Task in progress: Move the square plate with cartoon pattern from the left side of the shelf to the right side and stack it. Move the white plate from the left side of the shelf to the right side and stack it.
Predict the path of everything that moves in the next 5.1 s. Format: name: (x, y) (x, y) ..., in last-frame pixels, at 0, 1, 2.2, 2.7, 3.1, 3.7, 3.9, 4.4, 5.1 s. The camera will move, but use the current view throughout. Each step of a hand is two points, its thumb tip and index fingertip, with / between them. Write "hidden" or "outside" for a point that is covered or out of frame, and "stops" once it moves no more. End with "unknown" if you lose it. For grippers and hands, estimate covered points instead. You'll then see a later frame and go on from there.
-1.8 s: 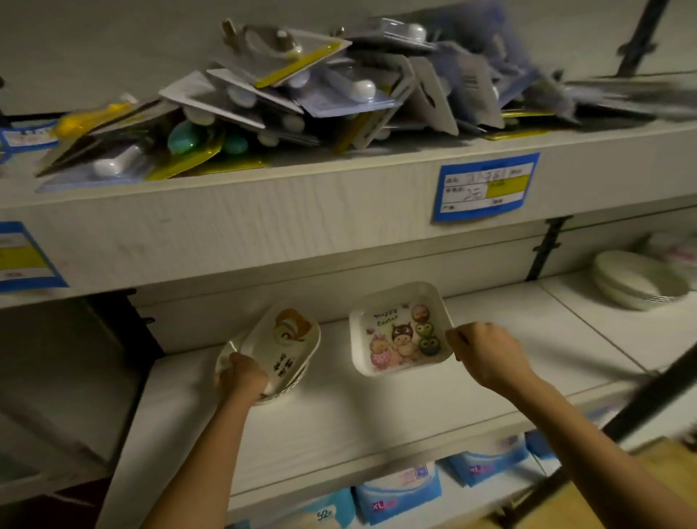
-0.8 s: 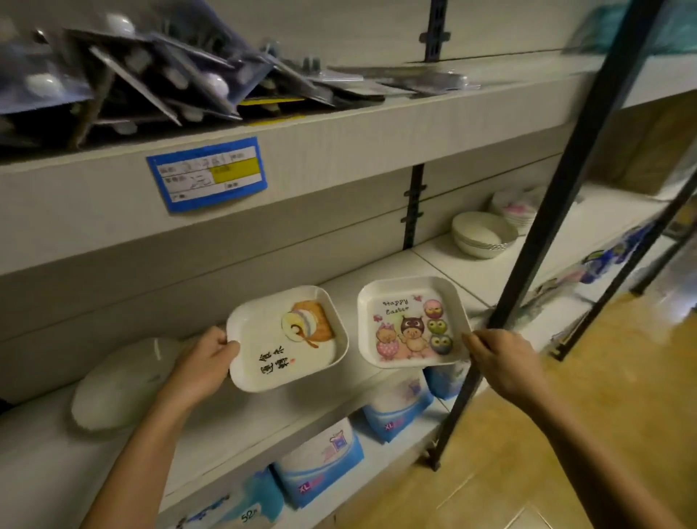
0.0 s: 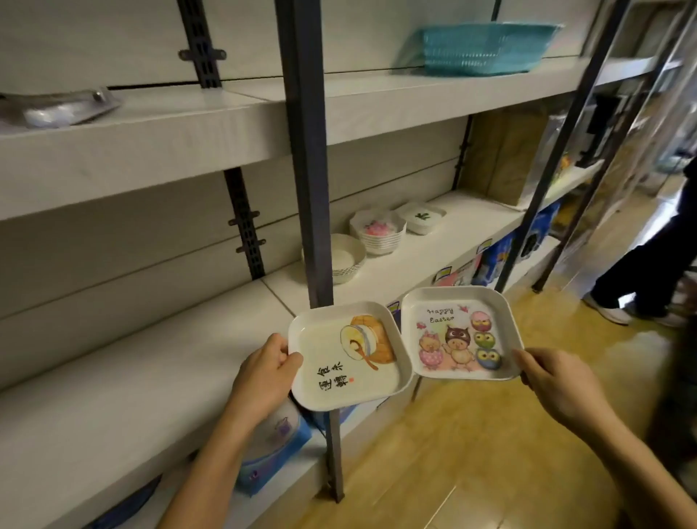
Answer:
square Easter cartoon plate: (461, 334) (511, 230) (430, 203) (430, 205) hidden hidden hidden hidden hidden
square plate with orange cartoon and Chinese writing: (348, 354) (421, 255) (418, 204) (429, 195) (428, 202) (426, 207) (426, 207) (426, 207) hidden
left hand: (294, 349)/(292, 358) (396, 255)/(392, 259) (400, 210)/(402, 217) (410, 205)/(420, 206) (413, 200)/(407, 208) (414, 199)/(412, 209) (422, 200)/(429, 212) (407, 252)/(407, 259) (283, 412)/(275, 428)
right hand: (511, 349)/(518, 386) (536, 236)/(542, 254) (448, 200)/(449, 209) (446, 192)/(453, 206) (474, 182)/(480, 196) (474, 186)/(475, 196) (464, 189)/(461, 196) (441, 214)/(437, 221) (344, 331)/(336, 339)

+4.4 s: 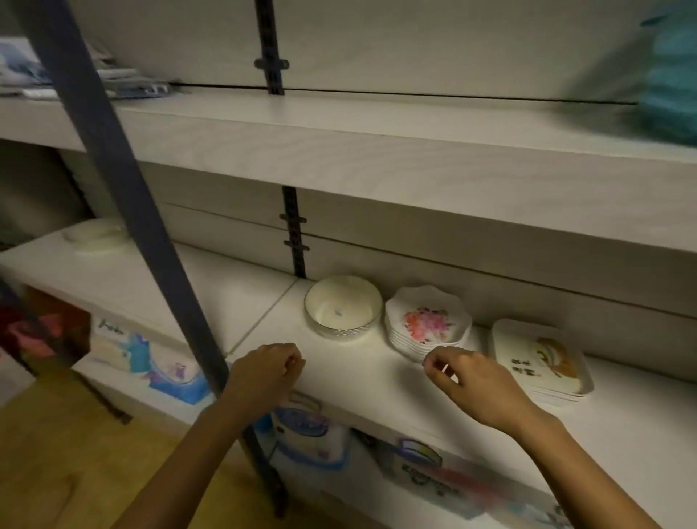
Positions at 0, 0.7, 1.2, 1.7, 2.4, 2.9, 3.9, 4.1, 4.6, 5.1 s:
round white deep plate: (96, 231) (96, 231) (96, 231) (96, 231) (96, 231) (94, 229) (86, 213) (90, 219) (65, 251) (42, 341)
round white deep plate: hidden hidden hidden hidden hidden hidden (87, 231) (93, 233) (85, 238) (96, 281)
left hand: (303, 351)/(300, 360) (47, 337)/(51, 344) (2, 284)/(11, 292) outside (25, 227)/(24, 233) (33, 223)/(25, 229) (68, 235)/(65, 248) (71, 247)/(77, 250) (59, 238)/(66, 243) (71, 268)/(70, 271)
right hand: (424, 361)/(422, 368) (106, 334)/(119, 337) (64, 280)/(74, 288) (41, 252)/(54, 255) (77, 230)/(91, 238) (99, 226)/(115, 239) (103, 217)/(88, 224) (106, 226)/(90, 233) (72, 270)/(54, 276) (21, 396)/(15, 406)

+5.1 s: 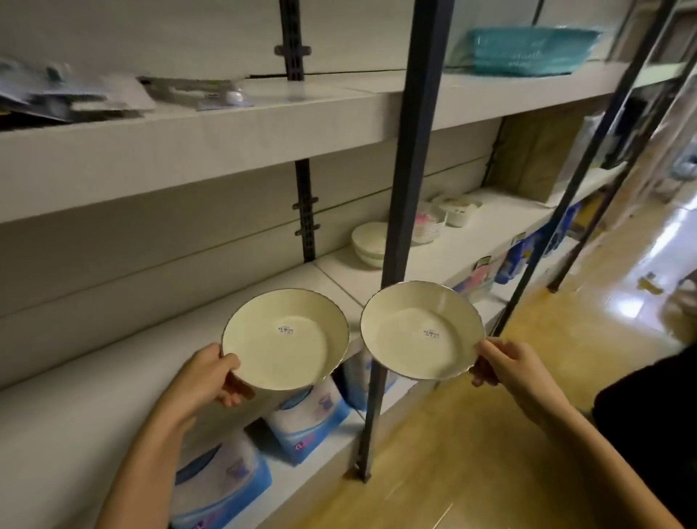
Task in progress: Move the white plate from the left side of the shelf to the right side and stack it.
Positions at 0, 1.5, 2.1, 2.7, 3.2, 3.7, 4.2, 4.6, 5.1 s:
round white deep plate: (423, 330) (474, 204) (408, 212) (406, 218) hidden hidden hidden hidden hidden
round white deep plate: (285, 339) (435, 253) (432, 254) (411, 235) (381, 231) (382, 234) (390, 246) (398, 252) (399, 252)
stack of round white deep plates: (375, 243) (375, 243) (375, 243) (375, 243) (375, 243) (375, 243) (393, 268) (400, 276) (395, 274)
left hand: (234, 362)/(243, 361) (420, 260)/(419, 260) (435, 270)/(432, 270) (412, 248)/(408, 249) (379, 239)/(378, 243) (377, 241)/(361, 253) (386, 265)/(370, 266) (397, 270)/(378, 274) (452, 229)/(453, 224)
right hand: (475, 345)/(465, 370) (500, 210)/(499, 219) (428, 218)/(431, 223) (428, 239)/(429, 246) (460, 228)/(456, 239) (425, 222)/(421, 235) (416, 238)/(411, 239) (424, 245)/(417, 244) (465, 221)/(459, 223)

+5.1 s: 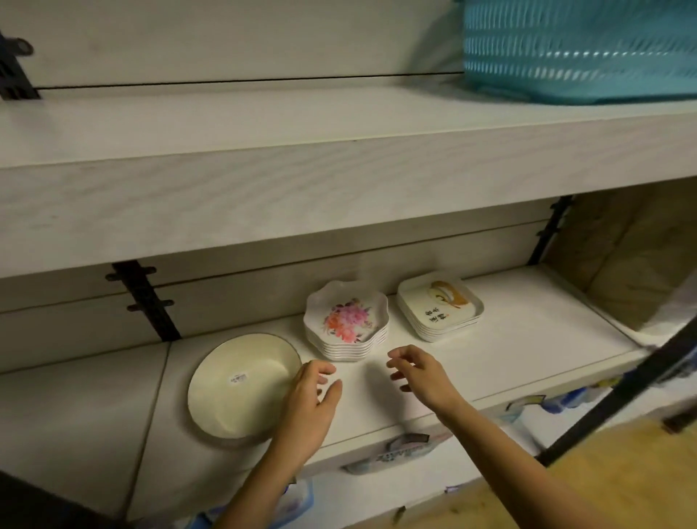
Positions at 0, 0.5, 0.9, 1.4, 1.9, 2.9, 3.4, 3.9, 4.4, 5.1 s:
square plate with orange cartoon and Chinese writing: (440, 301) (440, 301) (440, 301) (440, 301) (440, 301) (440, 301) (441, 299) (422, 322) (380, 359) (385, 361)
stack of scalloped floral plates: (346, 321) (346, 321) (353, 322) (404, 332) (535, 296) (551, 305) stops
stack of square white plates: (442, 326) (442, 326) (442, 326) (442, 326) (442, 326) (442, 326) (449, 326) (429, 351) (386, 394) (389, 390)
left hand: (337, 382)/(338, 374) (345, 325)/(326, 334) (333, 351)/(329, 340) (387, 356)/(370, 344) (516, 320)/(509, 308) (445, 304)/(448, 298) (417, 327)/(408, 305) (397, 349)/(392, 323) (351, 387)/(349, 356) (369, 345)/(353, 319)
right hand: (395, 359)/(388, 357) (388, 311)/(393, 311) (375, 327)/(376, 309) (440, 340)/(436, 312) (571, 304)/(567, 283) (552, 275)/(541, 264) (479, 305)/(467, 279) (459, 328)/(449, 301) (421, 362)/(413, 330) (462, 335)/(450, 319)

